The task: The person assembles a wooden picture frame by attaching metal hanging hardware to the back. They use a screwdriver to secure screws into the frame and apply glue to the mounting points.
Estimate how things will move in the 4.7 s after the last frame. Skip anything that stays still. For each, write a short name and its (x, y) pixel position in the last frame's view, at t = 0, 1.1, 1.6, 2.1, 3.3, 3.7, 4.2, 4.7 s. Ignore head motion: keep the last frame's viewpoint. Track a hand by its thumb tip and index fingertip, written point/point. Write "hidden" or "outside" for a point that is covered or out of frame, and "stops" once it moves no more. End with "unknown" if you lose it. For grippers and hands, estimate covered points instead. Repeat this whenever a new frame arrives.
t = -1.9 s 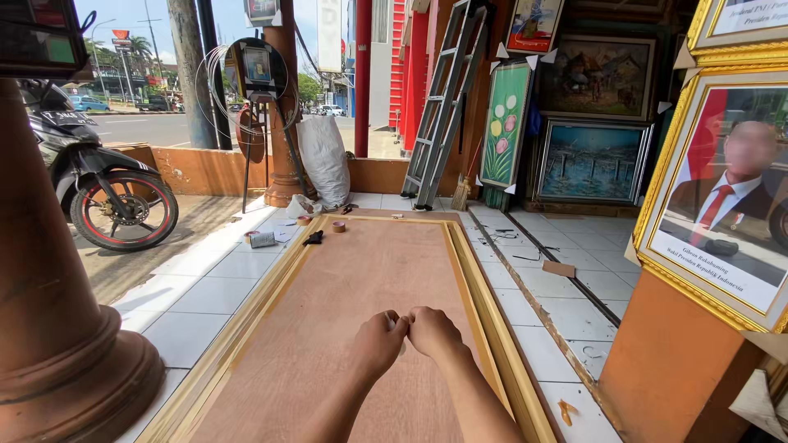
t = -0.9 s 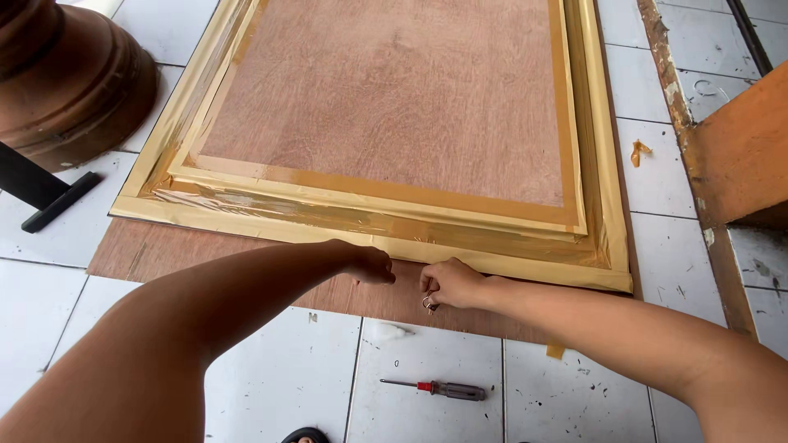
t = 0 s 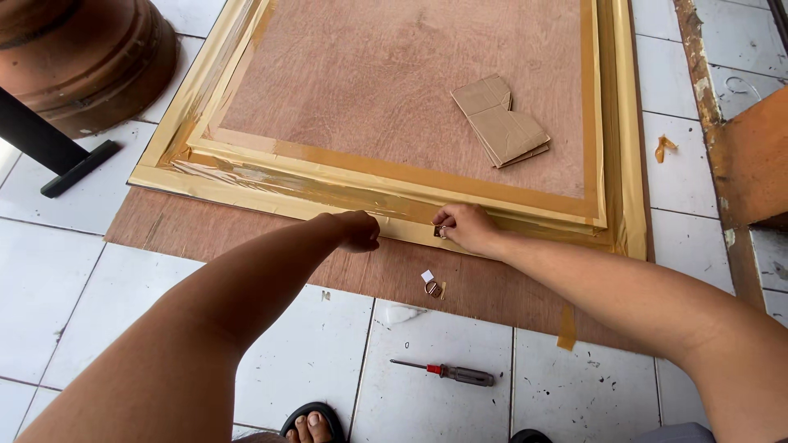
screwdriver with red and gray handle: (445, 372) (445, 372) (445, 372) (445, 372) (445, 372) (445, 372) (460, 358) (468, 297)
metal D-ring hanger: (440, 231) (425, 232) stops
bunch of small dark screws: hidden hidden hidden hidden hidden (392, 283) (375, 268) (375, 268)
left hand: (377, 245)/(370, 244) (376, 248)/(370, 248) (372, 248)/(366, 249) (369, 249)/(365, 249) (379, 275)/(385, 274) (369, 277)/(393, 262) (374, 275)/(376, 272) (384, 286)/(381, 286)
right hand: (440, 232)/(434, 223) (424, 238)/(421, 228) (418, 238)/(417, 226) (419, 241)/(415, 229) (432, 254)/(427, 249) (436, 324)/(444, 313) (469, 362)/(463, 365) (476, 308)/(465, 313)

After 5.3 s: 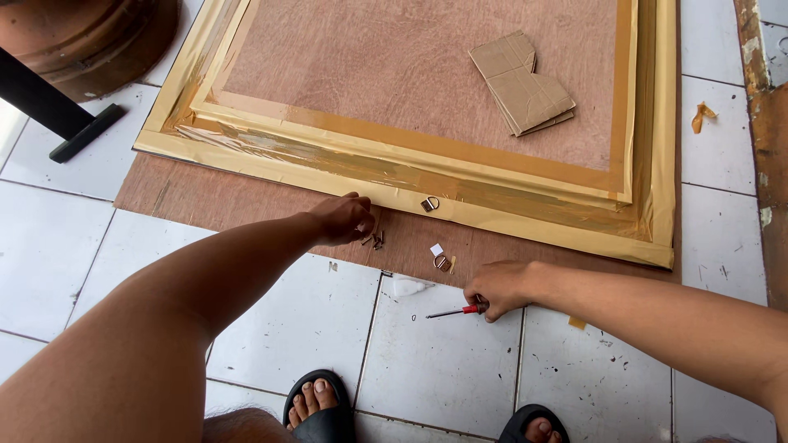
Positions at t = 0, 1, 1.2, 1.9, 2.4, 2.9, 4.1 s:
screwdriver with red and gray handle: (475, 309) (476, 316) (467, 294) (492, 216) (474, 207) (470, 203) (452, 183)
left hand: (361, 236)/(362, 236) (377, 251)/(373, 245) (377, 247)/(374, 240) (409, 200)/(408, 198) (407, 200)/(413, 194) (413, 209)/(420, 204) (413, 202)/(432, 207)
right hand: (489, 319)/(478, 308) (491, 321)/(479, 315) (479, 301)/(466, 299) (502, 229)/(492, 214) (497, 222)/(480, 200) (486, 211)/(479, 196) (467, 185)/(456, 178)

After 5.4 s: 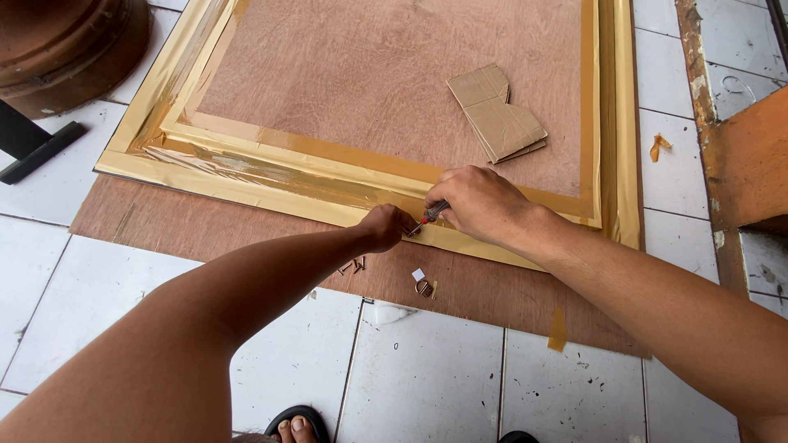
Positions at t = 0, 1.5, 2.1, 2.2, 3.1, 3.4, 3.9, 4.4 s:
screwdriver with red and gray handle: (430, 215) (499, 221) (434, 277) (433, 278) (449, 227) (451, 227) (459, 217) (480, 184)
metal D-ring hanger: (410, 230) (412, 225) (364, 207) (370, 211) (419, 236) (423, 235) (430, 228) (386, 190)
single small screw: (409, 233) (430, 259) hidden hidden hidden hidden hidden hidden
left hand: (397, 227)/(416, 233) (414, 232)/(413, 224) (369, 211)/(363, 207) (376, 217)/(369, 211) (418, 240)/(417, 231) (419, 236)/(418, 228) (428, 230)/(426, 224) (390, 189)/(385, 179)
right hand: (444, 216)/(437, 213) (476, 250)/(471, 229) (441, 265)/(437, 267) (443, 267)/(436, 267) (431, 240)/(425, 232) (434, 240)/(428, 231) (440, 226)/(440, 222) (458, 197)/(450, 192)

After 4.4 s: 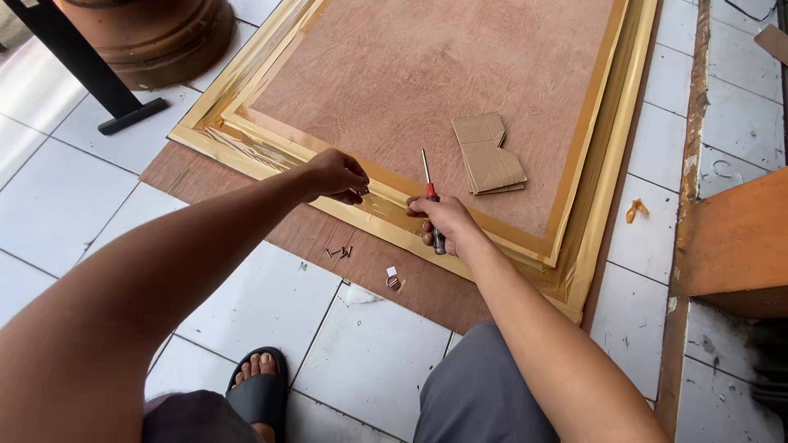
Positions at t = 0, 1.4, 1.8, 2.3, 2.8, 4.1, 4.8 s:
screwdriver with red and gray handle: (432, 201) (433, 210) (436, 207) (434, 210) (427, 211) (431, 216) (439, 215)
metal D-ring hanger: (363, 191) (410, 206) (409, 206) (412, 209) (406, 212) (412, 214) (417, 212)
left hand: (366, 191)/(366, 183) (411, 209)/(411, 205) (408, 208)/(408, 203) (413, 212)/(412, 205) (406, 215)/(406, 208) (418, 220)/(412, 218) (414, 215)/(415, 210)
right hand: (412, 206)/(410, 202) (413, 209)/(414, 207) (416, 207)/(418, 203) (415, 212)/(416, 208) (414, 216)/(415, 212) (418, 220)/(419, 217) (425, 206)/(424, 222)

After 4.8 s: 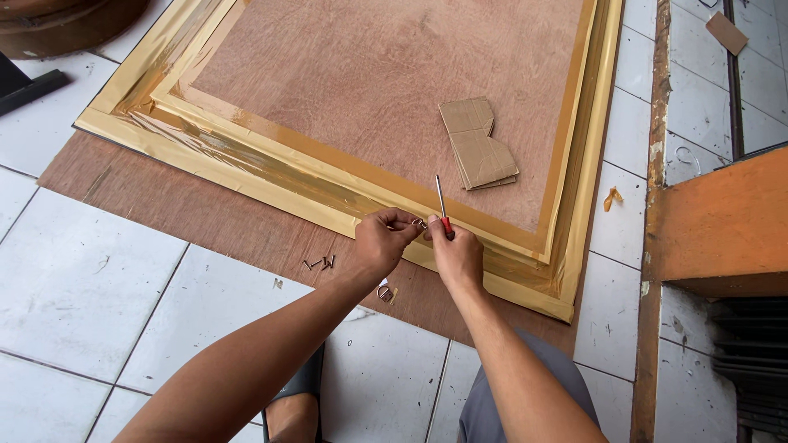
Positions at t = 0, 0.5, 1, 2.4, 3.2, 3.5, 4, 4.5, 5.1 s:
screwdriver with red and gray handle: (447, 228) (450, 227) (453, 228) (418, 242) (408, 236) (407, 236) (415, 224) (415, 232) (408, 236)
metal D-ring hanger: (420, 224) (421, 224) (424, 225) (387, 238) stops
left hand: (416, 227)/(416, 221) (420, 228)/(420, 222) (422, 229)/(422, 223) (388, 237)/(395, 235) stops
right hand: (431, 217)/(428, 235) (428, 226)/(434, 231) (428, 227)/(429, 239) (430, 251)/(421, 238) (425, 241)/(411, 244) (422, 238)/(409, 243) (419, 224)/(426, 199) (416, 238)/(423, 207) (426, 241)/(409, 240)

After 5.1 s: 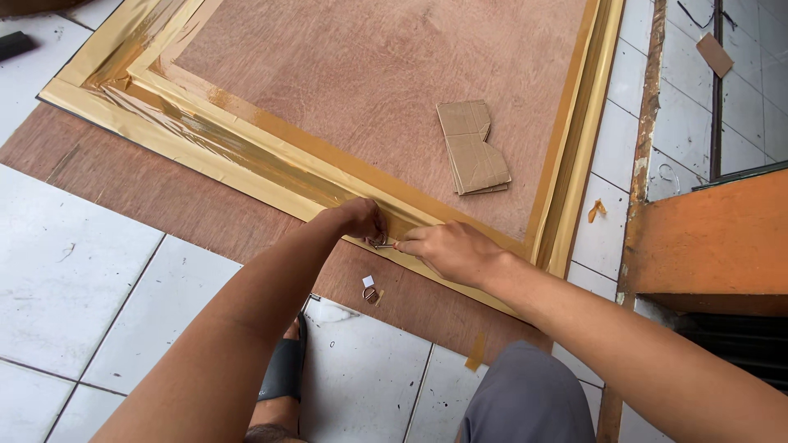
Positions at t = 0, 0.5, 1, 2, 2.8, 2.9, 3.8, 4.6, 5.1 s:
right hand: (419, 254)/(401, 250) (411, 255)/(402, 253) (406, 241)/(403, 237) (415, 230)/(425, 211) (413, 229)/(411, 235) (412, 228)/(417, 219) (405, 228)/(402, 224) (428, 252)/(407, 252) (412, 252)/(400, 253)

